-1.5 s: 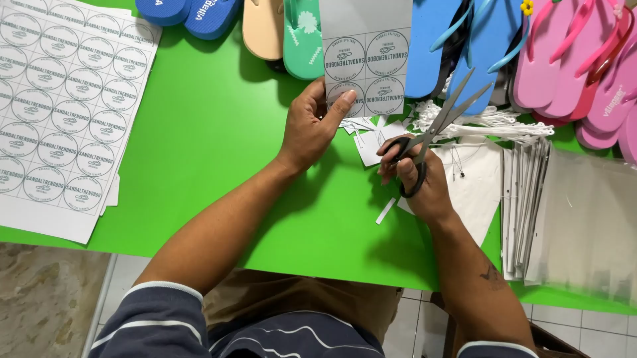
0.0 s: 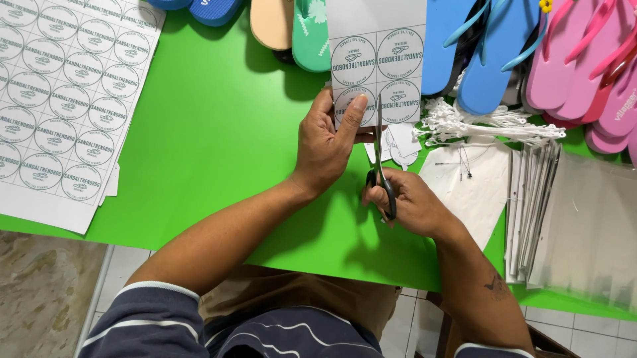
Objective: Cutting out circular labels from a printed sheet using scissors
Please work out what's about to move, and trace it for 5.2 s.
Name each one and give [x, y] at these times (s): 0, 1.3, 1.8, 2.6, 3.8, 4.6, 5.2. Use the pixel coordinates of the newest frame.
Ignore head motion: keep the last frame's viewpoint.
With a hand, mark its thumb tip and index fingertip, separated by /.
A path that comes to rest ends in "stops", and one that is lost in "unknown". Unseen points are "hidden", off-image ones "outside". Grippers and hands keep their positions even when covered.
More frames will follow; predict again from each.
printed label sheet piece: [376, 62] [377, 64] [375, 63] [367, 62] [362, 64] [366, 67] [368, 68]
left hand: [365, 90]/[363, 99] [362, 93]/[361, 102] [362, 95]/[361, 102] [359, 95]/[359, 99] [342, 85]/[341, 93] [346, 89]/[344, 98] [350, 90]/[347, 100]

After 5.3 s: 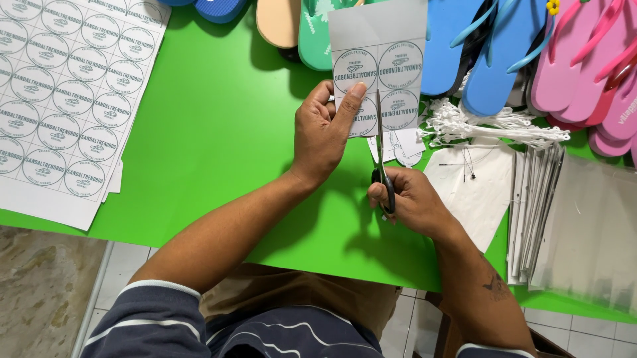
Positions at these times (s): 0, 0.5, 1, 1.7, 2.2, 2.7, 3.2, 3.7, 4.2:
printed label sheet piece: [377, 68] [379, 70] [377, 75] [376, 80] [378, 83] [381, 87] [382, 91] [373, 94] [377, 98]
left hand: [358, 90]/[355, 99] [362, 91]/[359, 100] [365, 89]/[362, 98] [366, 89]/[359, 99] [371, 91]/[363, 103] [373, 93]/[366, 103] [371, 98]/[364, 109] [360, 88]/[355, 100] [363, 92]/[357, 105]

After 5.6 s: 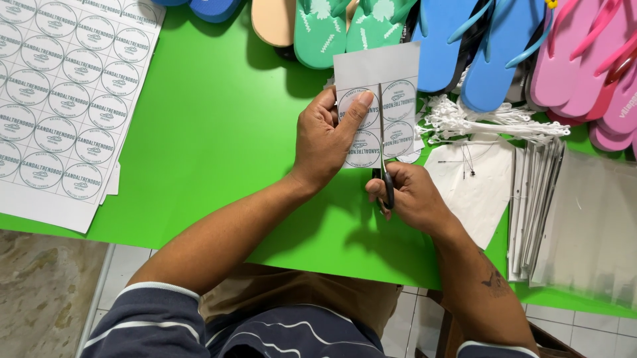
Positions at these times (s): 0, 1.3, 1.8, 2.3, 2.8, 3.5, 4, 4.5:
black-handled scissors: [382, 152] [382, 151] [383, 150] [385, 149] [387, 148] [400, 148] [486, 152] [510, 148]
printed label sheet piece: [376, 105] [384, 116] [388, 120] [389, 123] [390, 127] [355, 116] [358, 122] [318, 171]
printed label strip: hidden hidden hidden hidden hidden [393, 137] [408, 125] [434, 112]
left hand: [365, 98]/[359, 108] [373, 93]/[366, 105] [378, 97]/[370, 110] [373, 104]/[366, 115] [379, 107]/[371, 118] [363, 88]/[362, 94] [366, 92]/[364, 99] [347, 162]/[322, 160]
right hand: [367, 182]/[379, 197] [369, 180]/[374, 194] [369, 179]/[375, 194] [371, 177]/[378, 192] [371, 176]/[378, 191] [383, 179]/[376, 189] [410, 145]/[452, 131] [436, 128]/[475, 128]

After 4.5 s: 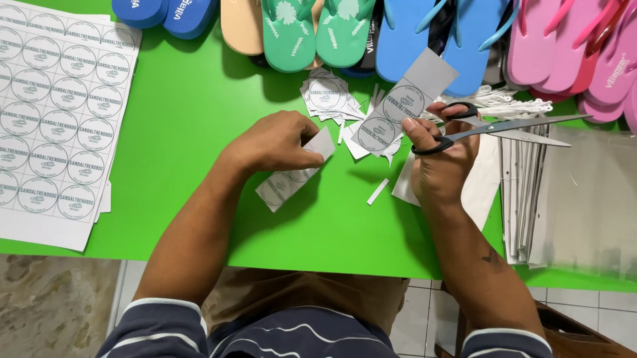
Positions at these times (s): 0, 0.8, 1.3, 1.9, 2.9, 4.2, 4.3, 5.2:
black-handled scissors: [483, 129] [463, 124] [460, 126] [463, 126] [466, 123] [357, 156] [358, 155] [362, 149]
printed label sheet piece: [296, 171] [251, 168] stops
printed label strip: [405, 101] [349, 101] [331, 92] [340, 96] [351, 99] [325, 78] [329, 82] [341, 95]
left hand: [326, 159]/[300, 160] [359, 119]/[351, 123] [349, 103]/[346, 116] [355, 113]/[350, 122] [352, 105]/[342, 116] [327, 90]/[327, 88] [331, 94]/[330, 92] [343, 106]/[340, 102]
right hand: [408, 117]/[447, 113] [396, 123]/[419, 116] [390, 129]/[410, 113] [392, 127]/[414, 112] [394, 130]/[421, 112] [343, 185]/[348, 195] [344, 180]/[348, 192] [346, 176]/[351, 190]

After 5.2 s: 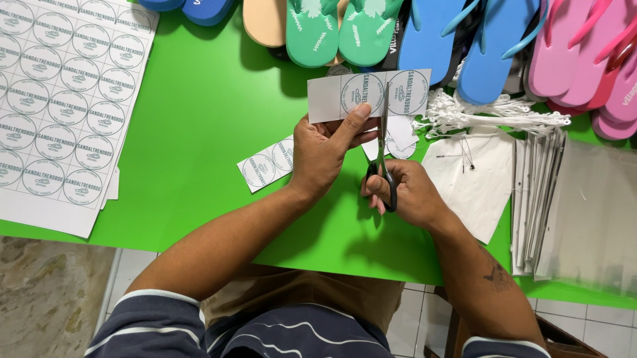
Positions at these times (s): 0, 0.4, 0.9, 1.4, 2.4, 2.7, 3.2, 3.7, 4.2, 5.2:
black-handled scissors: [382, 151] [382, 151] [382, 150] [381, 150] [378, 151] [380, 151] [380, 150] [380, 149] [382, 150] [367, 170]
printed label strip: [368, 95] [368, 95] [367, 95] [366, 95] [361, 96] [364, 98] [365, 100] [365, 99] [368, 103] [330, 143]
left hand: [371, 107]/[366, 102] [372, 107]/[368, 102] [371, 108]/[367, 102] [369, 106]/[367, 101] [370, 103]/[367, 102] [374, 107]/[369, 105] [375, 108]/[370, 106] [376, 109]/[370, 107] [377, 112]/[371, 111] [364, 106]/[354, 111]
right hand: [364, 178]/[366, 192] [366, 176]/[366, 191] [365, 176]/[369, 192] [364, 176]/[370, 195] [359, 180]/[368, 196] [357, 180]/[366, 194] [359, 180]/[368, 193] [361, 179]/[369, 192] [361, 178]/[369, 192] [353, 199]/[395, 203]

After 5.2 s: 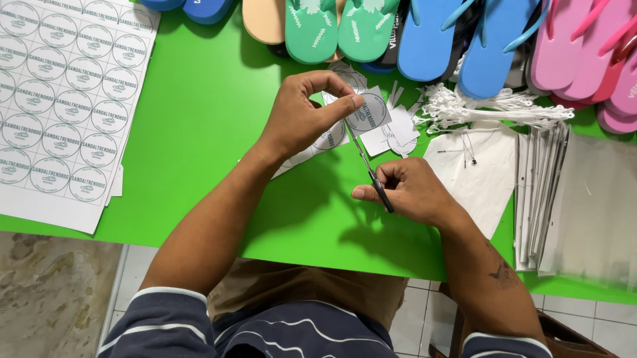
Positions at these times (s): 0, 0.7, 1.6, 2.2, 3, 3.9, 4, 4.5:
black-handled scissors: [366, 165] [400, 136] [500, 128] [475, 122] [386, 148] stops
printed label strip: [328, 137] [308, 142] [346, 166] [345, 175] [335, 146] stops
single square label with round logo: [366, 111] [344, 56] [404, 124] [389, 135] [363, 84] stops
left hand: [362, 99]/[353, 105] [323, 58]/[326, 55] [392, 143]/[392, 135] [385, 143]/[381, 146] [371, 95]/[362, 100] stops
right hand: [353, 193]/[395, 197] [381, 153]/[379, 178] [427, 123]/[454, 115] [414, 128]/[430, 120] [369, 172]/[371, 184] stops

